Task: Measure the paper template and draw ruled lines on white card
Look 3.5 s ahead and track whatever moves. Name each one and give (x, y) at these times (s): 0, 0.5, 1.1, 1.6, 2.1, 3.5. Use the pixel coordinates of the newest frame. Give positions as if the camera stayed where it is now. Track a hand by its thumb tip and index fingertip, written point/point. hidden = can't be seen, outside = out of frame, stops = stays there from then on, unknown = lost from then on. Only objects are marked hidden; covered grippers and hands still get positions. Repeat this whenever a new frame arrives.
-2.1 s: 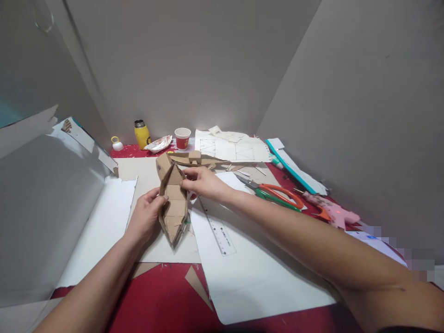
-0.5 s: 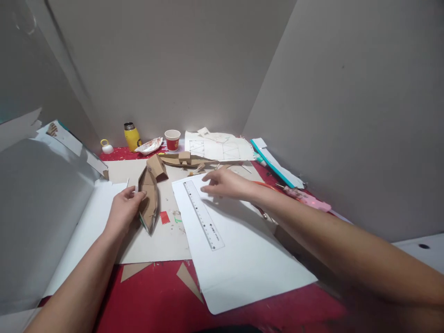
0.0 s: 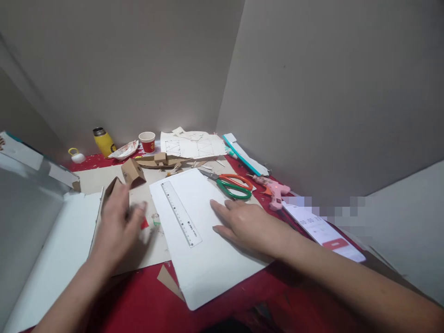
large white card sheet: (205, 236) (201, 244) (204, 245) (194, 247) (191, 245) (191, 245)
clear plastic ruler: (180, 213) (170, 217) (170, 218) (172, 215) (173, 215) (175, 215)
left hand: (144, 205)/(130, 185) (186, 246)/(179, 215) (181, 249)/(178, 217) (186, 243)/(176, 209) (187, 241)/(178, 211) (190, 240)/(180, 204)
right hand: (217, 225)/(214, 207) (219, 248)/(211, 221) (230, 239)/(220, 217) (224, 249)/(215, 225) (238, 200)/(233, 187) (209, 172)/(209, 176)

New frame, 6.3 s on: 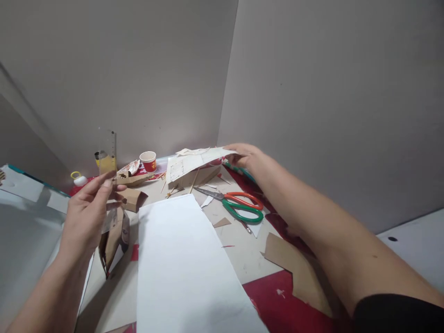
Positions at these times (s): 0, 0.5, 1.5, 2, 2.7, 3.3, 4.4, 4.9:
clear plastic ruler: (106, 171) (104, 161) (186, 234) (183, 236) (186, 239) (185, 238) (182, 243) (113, 266)
paper template with line drawing: (198, 161) (204, 208) (193, 239) (189, 242) (191, 243) (191, 243) (191, 243) (178, 255)
left hand: (115, 178)/(116, 172) (108, 175)/(113, 168) (184, 241)/(184, 234) (198, 283)/(182, 244) (199, 287)/(187, 248) (201, 285)/(188, 247) (170, 250)/(168, 252) (122, 272)/(112, 266)
right hand: (220, 141)/(218, 145) (236, 190)/(233, 183) (230, 245)/(217, 233) (226, 255)/(214, 238) (233, 259)/(217, 241) (231, 254)/(220, 238) (224, 225)/(221, 199) (205, 213)/(206, 199)

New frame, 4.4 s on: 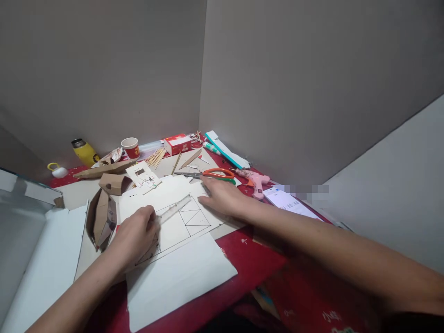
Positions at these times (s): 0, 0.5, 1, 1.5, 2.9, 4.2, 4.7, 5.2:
clear plastic ruler: (165, 216) (100, 237) (100, 254) (117, 260) (156, 224) (157, 230) stops
paper template with line drawing: (172, 217) (163, 227) (164, 226) (189, 144) (186, 146) stops
red pencil: (234, 192) (234, 192) (234, 192) (234, 192) (234, 192) (234, 192) (234, 192) (213, 189)
left hand: (154, 222)/(153, 224) (108, 238)/(99, 237) (107, 254)/(100, 250) (125, 249)/(122, 247) (169, 236)/(157, 210) (167, 238)/(157, 213) stops
right hand: (201, 197)/(199, 177) (186, 190)/(187, 179) (183, 189)/(183, 186) (208, 125)/(209, 120) (189, 235)/(179, 210) (229, 179)/(229, 178) (218, 176)/(218, 177) (218, 186)/(210, 186)

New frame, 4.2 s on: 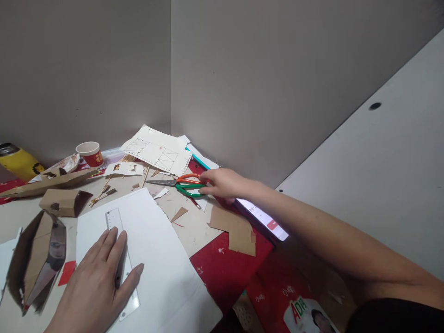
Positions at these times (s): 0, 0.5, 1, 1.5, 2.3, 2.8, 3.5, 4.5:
clear plastic ruler: (121, 259) (121, 259) (121, 259) (121, 259) (119, 258) (121, 259) (122, 260) (113, 276)
red pencil: (191, 196) (191, 196) (188, 200) (162, 184) (126, 187) (136, 186) (138, 184) (142, 183)
left hand: (136, 266)/(123, 235) (137, 267)/(124, 236) (138, 267)/(124, 237) (139, 267)/(124, 236) (134, 260)/(122, 229) (135, 261)/(124, 228) (137, 261)/(125, 229) (120, 266)/(119, 238)
right hand: (202, 187)/(201, 185) (191, 184)/(191, 185) (191, 196)/(183, 197) (159, 188)/(164, 183) (124, 177)/(128, 183) (126, 188)/(121, 191) (122, 193)/(122, 193) (127, 189)/(122, 188)

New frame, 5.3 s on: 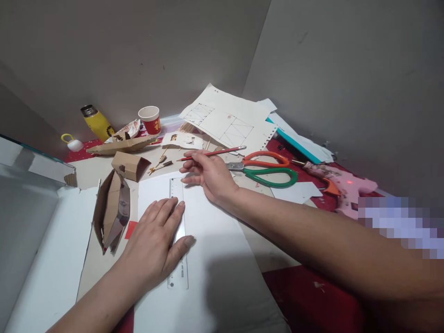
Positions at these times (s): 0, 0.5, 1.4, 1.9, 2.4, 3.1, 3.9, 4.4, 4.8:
red pencil: (212, 154) (216, 150) (204, 156) (202, 157) stops
right hand: (191, 155)/(185, 156) (195, 149)/(189, 153) (183, 169)/(184, 171) (184, 173)/(184, 175) stops

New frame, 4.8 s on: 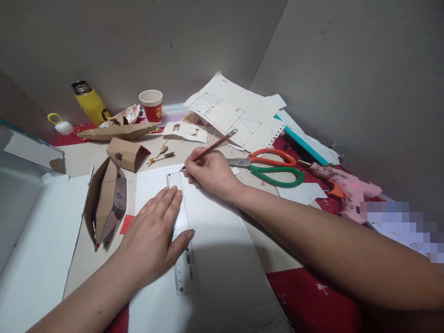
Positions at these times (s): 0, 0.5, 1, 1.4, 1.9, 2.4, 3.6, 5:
red pencil: (208, 150) (216, 148) (222, 141) (326, 252) (297, 300) (295, 298) (296, 292) (292, 327)
right hand: (187, 167)/(189, 169) (185, 155)/(186, 158) (193, 142)/(183, 141) (238, 248)/(223, 244) (235, 292)/(218, 270) (231, 284)/(216, 269) (232, 277)/(217, 261) (225, 311)/(223, 323)

